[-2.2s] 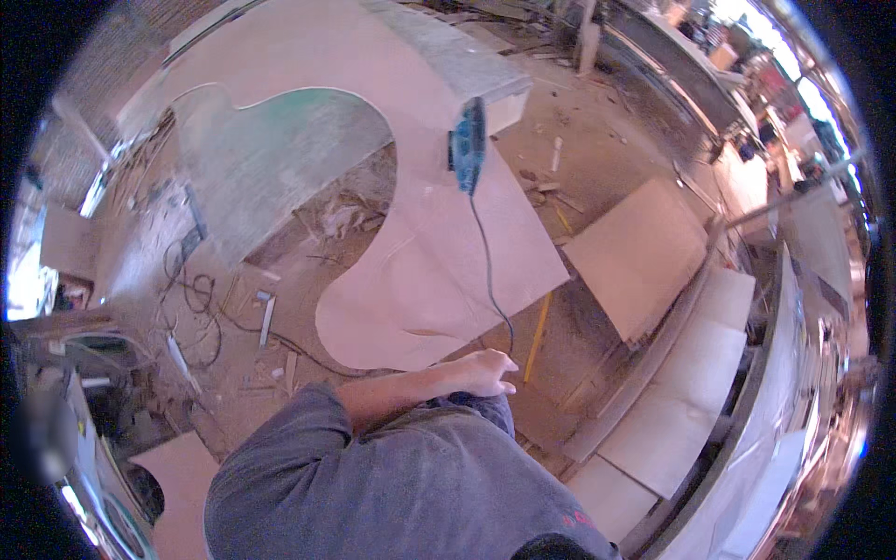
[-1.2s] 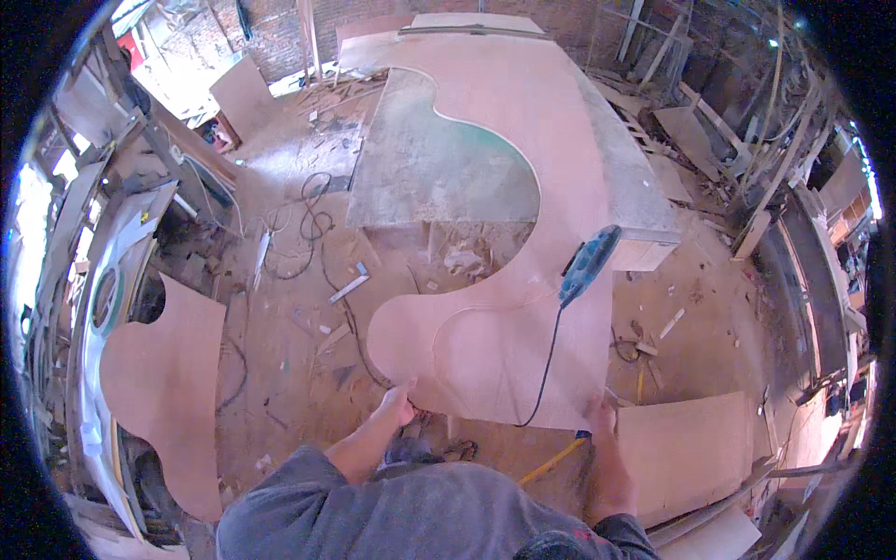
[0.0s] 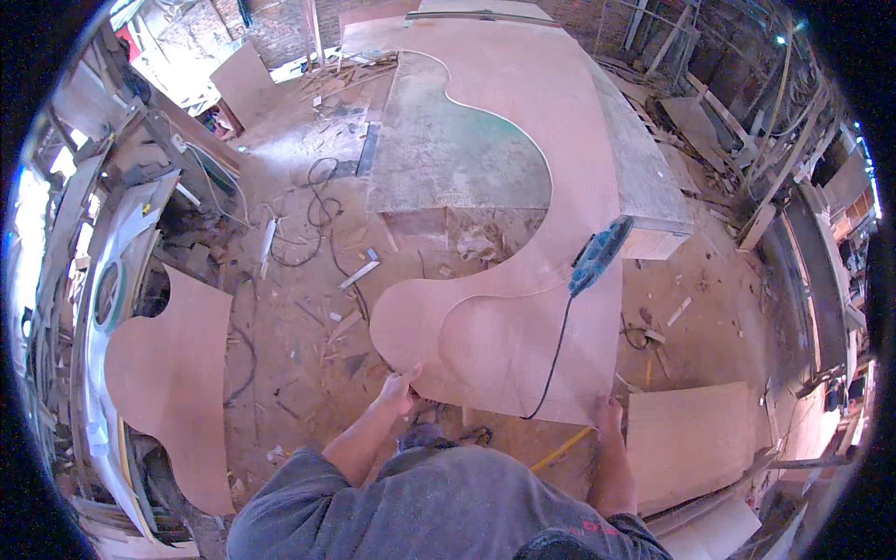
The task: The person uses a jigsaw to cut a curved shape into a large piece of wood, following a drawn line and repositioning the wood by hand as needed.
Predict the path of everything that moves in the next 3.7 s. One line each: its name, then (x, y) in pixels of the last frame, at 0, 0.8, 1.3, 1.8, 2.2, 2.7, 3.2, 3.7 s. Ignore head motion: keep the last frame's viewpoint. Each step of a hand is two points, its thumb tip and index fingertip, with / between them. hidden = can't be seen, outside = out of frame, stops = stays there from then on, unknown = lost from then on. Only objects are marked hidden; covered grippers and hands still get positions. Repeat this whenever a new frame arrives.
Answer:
large curved plywood sheet: (580, 189) (569, 197) (544, 228) stops
left hand: (419, 365)/(421, 363) (403, 375)/(408, 375) (364, 366)/(366, 374) (251, 439)/(313, 474) (243, 424)/(307, 462) (316, 474)/(392, 495) (349, 296)/(339, 287) (343, 307)/(362, 292)
right hand: (601, 392)/(597, 398) (591, 396)/(590, 403) (592, 419)/(580, 424) (563, 476)/(571, 477) (545, 483)/(550, 481) (572, 476)/(564, 484) (545, 460)/(552, 457) (372, 301)/(389, 286)

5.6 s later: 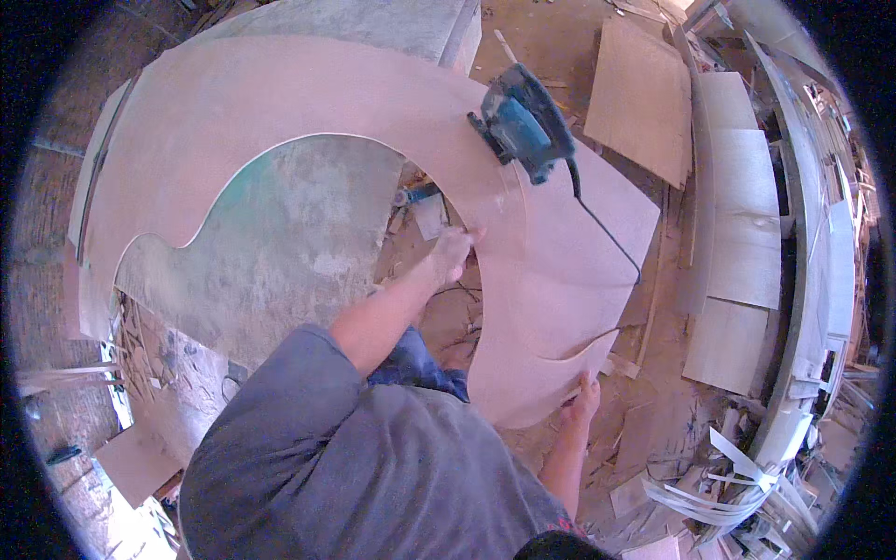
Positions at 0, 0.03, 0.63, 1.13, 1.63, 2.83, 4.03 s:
large curved plywood sheet: (406, 112) (407, 112) (411, 136) (416, 142) (418, 147) stops
blue jigsaw: (522, 123) (522, 123) (522, 123) (531, 161) (531, 158) (529, 155) (528, 151)
left hand: (483, 227)/(486, 228) (483, 231)/(487, 232) (488, 206)/(496, 217) (474, 213)/(481, 234) stops
right hand: (584, 372)/(582, 369) (584, 375)/(582, 371) (617, 434)/(624, 423) (527, 128)/(541, 123) (522, 135)/(536, 130) stops

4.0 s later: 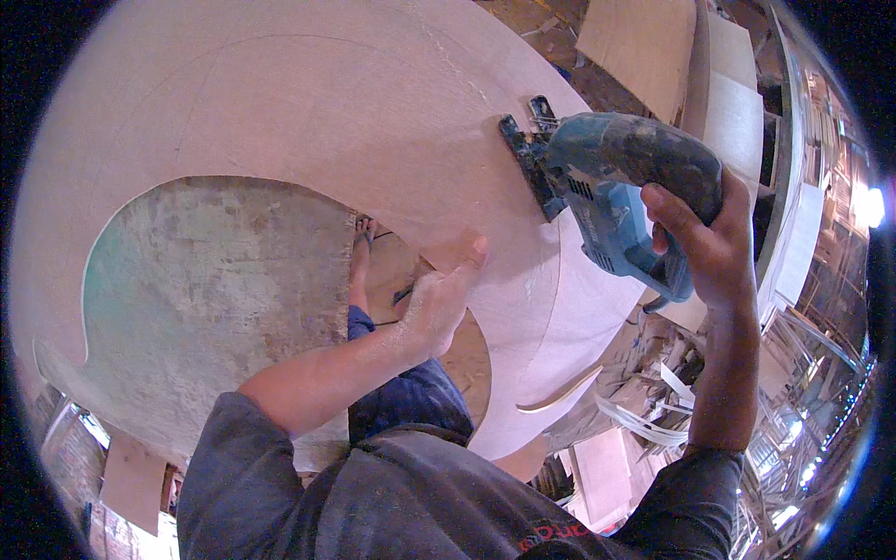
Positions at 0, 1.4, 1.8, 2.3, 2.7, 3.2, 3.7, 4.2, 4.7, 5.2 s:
blue jigsaw: (620, 190) (620, 188) (618, 184) (616, 184) (616, 180) (615, 179) stops
left hand: (478, 243)/(480, 239) (481, 249)/(481, 246) (478, 249)/(483, 255) (480, 254)/(487, 273) (479, 251)/(485, 261) (483, 255)/(481, 295) (487, 251)/(487, 256) (483, 251)/(489, 268) (488, 258)/(489, 261) (491, 259)/(491, 261)
right hand: (644, 191)/(651, 159) (643, 182)/(651, 158) (642, 176)/(651, 156) (643, 179)/(649, 153) (642, 175)/(647, 150) (642, 174)/(648, 150) (641, 173)/(648, 145) stops

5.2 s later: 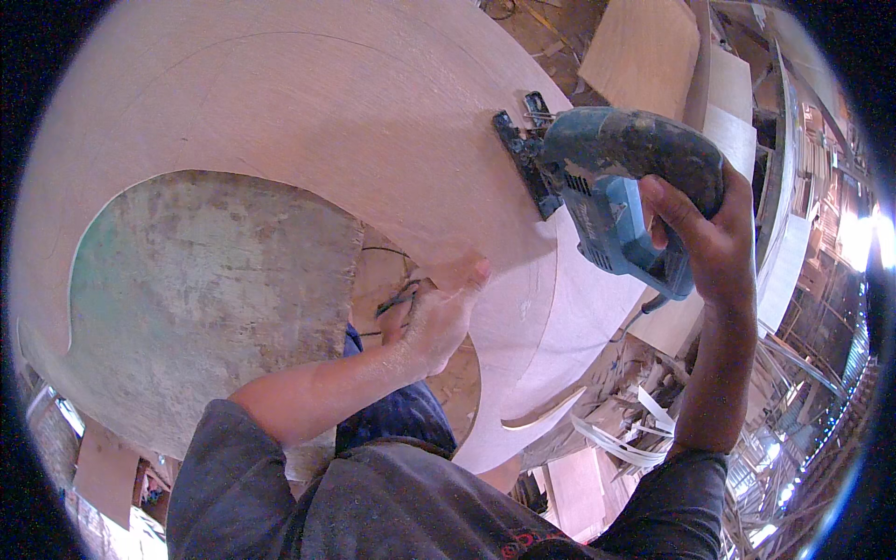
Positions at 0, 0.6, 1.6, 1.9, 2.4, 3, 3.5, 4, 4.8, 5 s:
large curved plywood sheet: (371, 115) (370, 114) (370, 114) (376, 120) (401, 136) (425, 160) (341, 148) (453, 167) (426, 145) (433, 149)
blue jigsaw: (617, 186) (615, 185) (613, 182) (618, 186) (618, 218) (599, 181) stops
black power cord: (648, 308) (648, 308) (648, 308) (648, 308) (648, 308) (628, 292) (644, 270) (622, 294) (600, 281) (595, 300)
left hand: (484, 268)/(482, 271) (484, 271)/(482, 273) (485, 268)/(483, 263) (474, 281)/(471, 270) (474, 244)/(470, 239) (483, 249)/(478, 242) (494, 233)/(499, 233) (486, 235)/(486, 229) (463, 220)/(460, 213) (463, 222)/(461, 214)
right hand: (645, 181)/(650, 157) (642, 178)/(648, 155) (640, 173)/(646, 152) (646, 173)/(649, 156) (666, 192)/(670, 163) (615, 324)/(626, 309) (615, 318)/(617, 320) (607, 341)/(607, 344) (589, 368)/(585, 374) (577, 401)/(574, 405)

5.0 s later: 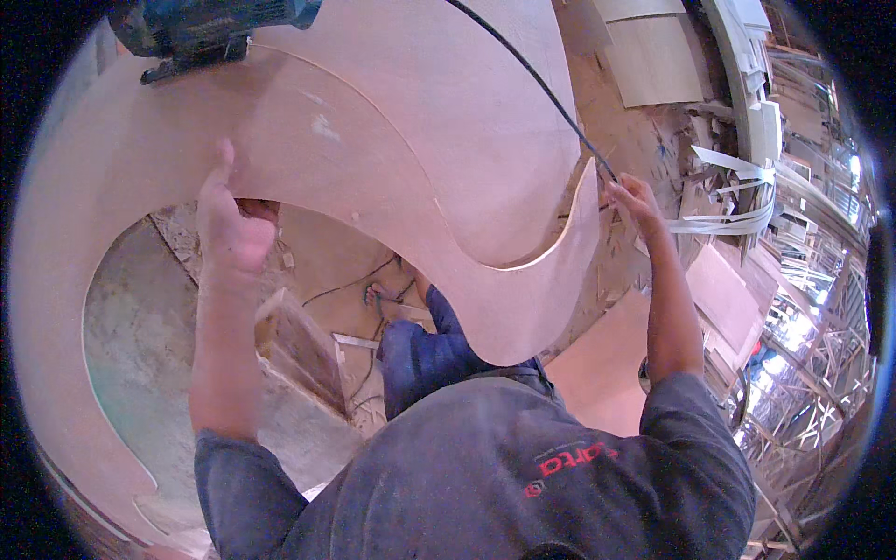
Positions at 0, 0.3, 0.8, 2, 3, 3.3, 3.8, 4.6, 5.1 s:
large curved plywood sheet: (154, 143) (155, 147) (107, 165) (143, 153) stops
blue jigsaw: (210, 25) (210, 25) (210, 25) outside (190, 0) (187, 0) (183, 2) (179, 3) (173, 5)
black power cord: (539, 81) (532, 141) (431, 105) stops
left hand: (227, 142)/(244, 136) (226, 140)/(243, 136) (231, 135)/(254, 129) (254, 141)/(292, 135) (259, 140)/(297, 135) (261, 140)/(300, 134) (266, 138)/(301, 132) (271, 138)/(299, 133) (261, 139)/(301, 135)
right hand: (608, 188)/(611, 195) (601, 310)/(608, 313) (478, 306)/(468, 285) (140, 9)/outside unknown

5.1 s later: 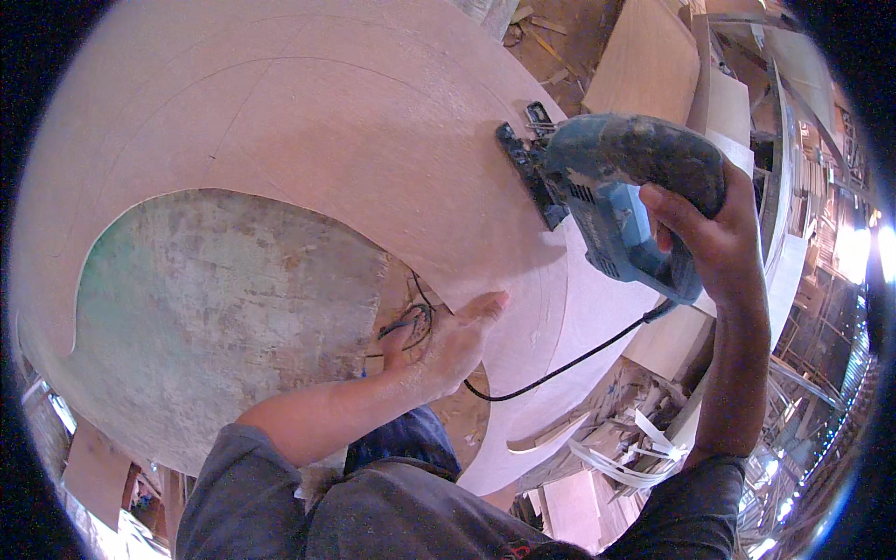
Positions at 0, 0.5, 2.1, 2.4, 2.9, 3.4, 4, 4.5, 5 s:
large curved plywood sheet: (386, 129) (386, 127) (384, 128) (385, 130) (383, 130) (372, 111) (355, 104) (381, 203) (378, 212)
blue jigsaw: (622, 195) (621, 190) (615, 178) (614, 175) (613, 171) (624, 181) (628, 190) (608, 289) (605, 289)
left hand: (500, 297)/(499, 296) (503, 301)/(501, 298) (503, 301)/(502, 297) (503, 303)/(501, 299) (503, 303)/(502, 298) (494, 294)/(494, 283) (483, 265)/(488, 255) (489, 342)/(491, 328) (483, 337)/(482, 328)
right hand: (643, 189)/(651, 166) (642, 183)/(653, 164) (639, 174)/(646, 145) unknown

